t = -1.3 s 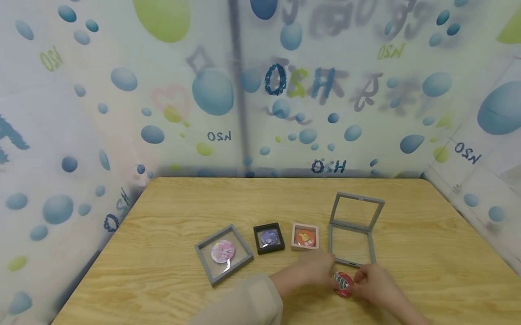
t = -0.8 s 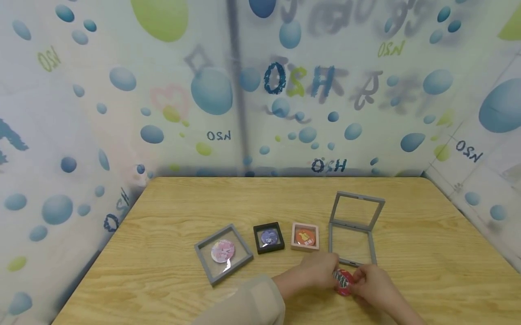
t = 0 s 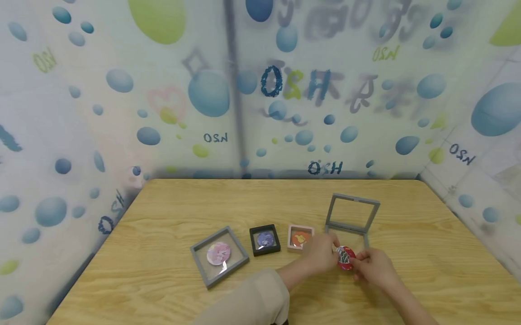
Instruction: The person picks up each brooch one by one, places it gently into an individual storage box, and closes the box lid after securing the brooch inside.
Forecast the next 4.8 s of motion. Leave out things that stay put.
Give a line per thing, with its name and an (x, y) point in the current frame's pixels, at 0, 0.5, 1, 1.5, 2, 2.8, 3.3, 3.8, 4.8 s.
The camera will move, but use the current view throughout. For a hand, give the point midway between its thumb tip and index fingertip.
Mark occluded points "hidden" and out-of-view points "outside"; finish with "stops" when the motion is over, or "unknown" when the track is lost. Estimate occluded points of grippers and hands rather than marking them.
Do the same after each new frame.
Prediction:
round red brooch: (345, 258) (347, 247) stops
gray hinged storage box with clear panels: (349, 235) (349, 235) (349, 235) (349, 235) (349, 235) (349, 235) (348, 236) (349, 246) (347, 245)
left hand: (333, 252) (334, 242) (335, 244) (333, 248) (331, 250) (322, 213) (328, 209) (336, 234) (337, 246)
right hand: (349, 263) (351, 252) (350, 253) (350, 253) (349, 252) (359, 261) stops

